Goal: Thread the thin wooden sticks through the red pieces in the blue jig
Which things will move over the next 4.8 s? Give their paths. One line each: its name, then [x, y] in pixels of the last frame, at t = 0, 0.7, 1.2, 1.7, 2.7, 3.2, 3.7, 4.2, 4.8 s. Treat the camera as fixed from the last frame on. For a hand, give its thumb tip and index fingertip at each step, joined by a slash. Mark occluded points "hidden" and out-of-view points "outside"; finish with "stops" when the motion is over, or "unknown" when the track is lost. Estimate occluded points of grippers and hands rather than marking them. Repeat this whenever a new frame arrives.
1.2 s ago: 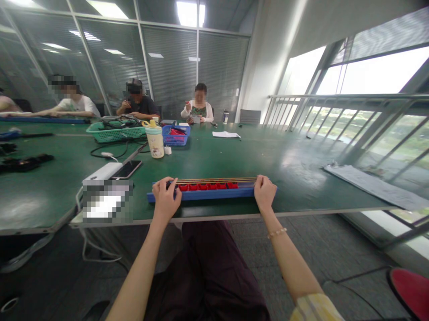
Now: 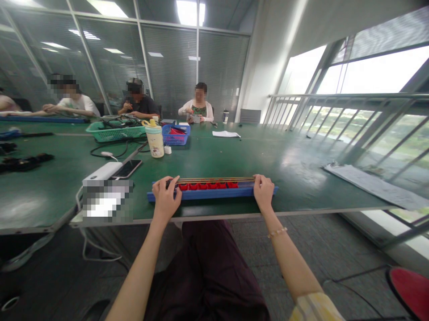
thin wooden stick: [216, 177] [217, 178] [221, 178] [226, 178] [231, 179] [231, 178] [233, 177] [235, 176] [231, 176]
right hand: [258, 177]/[253, 178] [261, 176]/[254, 177] [268, 176]/[262, 175] [272, 177]/[269, 175] [270, 180]/[272, 176] [267, 180]/[267, 176] [266, 180]/[266, 176] [266, 181]/[263, 176] [262, 181]/[258, 177]

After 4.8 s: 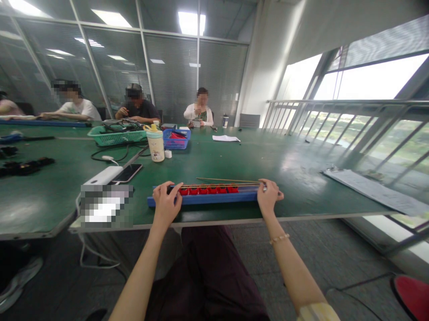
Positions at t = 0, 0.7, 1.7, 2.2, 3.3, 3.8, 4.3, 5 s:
right hand: [263, 185]/[259, 181] [257, 178]/[251, 177] [260, 182]/[253, 185] [260, 181]/[254, 183] [255, 182]/[259, 189] [257, 180]/[256, 185] [255, 179]/[255, 185] [258, 176]/[256, 182]

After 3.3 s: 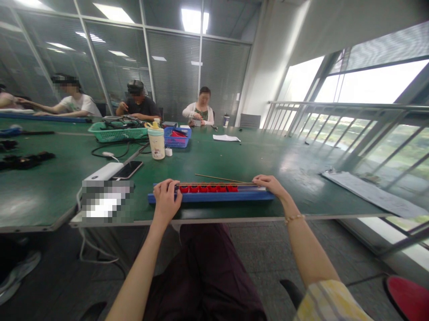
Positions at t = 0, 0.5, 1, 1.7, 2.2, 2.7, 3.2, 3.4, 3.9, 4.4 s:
thin wooden stick: [216, 183] [217, 182] [217, 183] [220, 182] [225, 179] [231, 175] [226, 177] stops
right hand: [255, 182]/[259, 188] [257, 179]/[256, 184] [255, 179]/[255, 185] [258, 176]/[255, 182] [263, 172]/[259, 179] [266, 171]/[263, 181] [255, 178]/[257, 180] [256, 179]/[256, 178] [256, 180]/[253, 185] [257, 181]/[253, 185]

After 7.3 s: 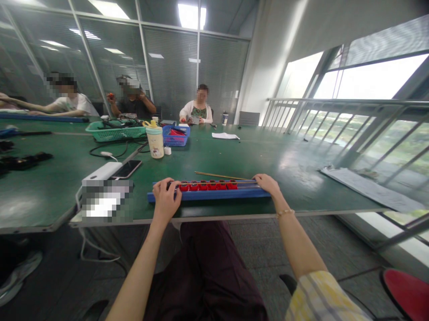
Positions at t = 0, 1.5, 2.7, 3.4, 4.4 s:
thin wooden stick: [215, 181] [218, 180] [230, 175] [227, 174] [224, 177]
right hand: [257, 178]/[252, 181] [256, 176]/[256, 181] [264, 172]/[262, 178] [258, 173]/[259, 178] [252, 180]/[254, 179]

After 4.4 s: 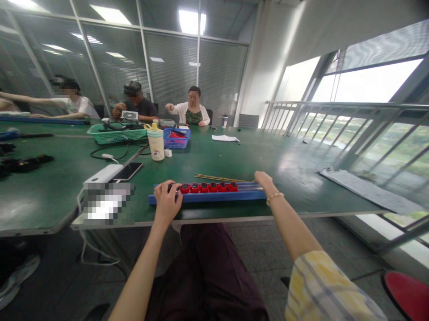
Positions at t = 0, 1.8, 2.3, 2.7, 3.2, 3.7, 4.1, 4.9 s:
thin wooden stick: [226, 179] [226, 179] [225, 179] [225, 176] [228, 167] [223, 173] [221, 177] [219, 180]
thin wooden stick: [226, 178] [226, 178] [225, 178] [225, 176] [228, 169] [223, 177] [220, 181] [218, 183]
thin wooden stick: [225, 179] hidden [225, 179] [224, 176] [227, 170] [223, 179] [220, 182] [217, 184]

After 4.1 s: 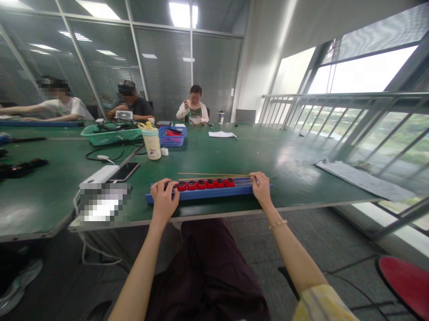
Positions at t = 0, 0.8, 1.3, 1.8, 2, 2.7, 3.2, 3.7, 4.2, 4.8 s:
thin wooden stick: [217, 174] [214, 176] [215, 176] [218, 173] [219, 168] [218, 172] [216, 172] [215, 173] [216, 174] [221, 166]

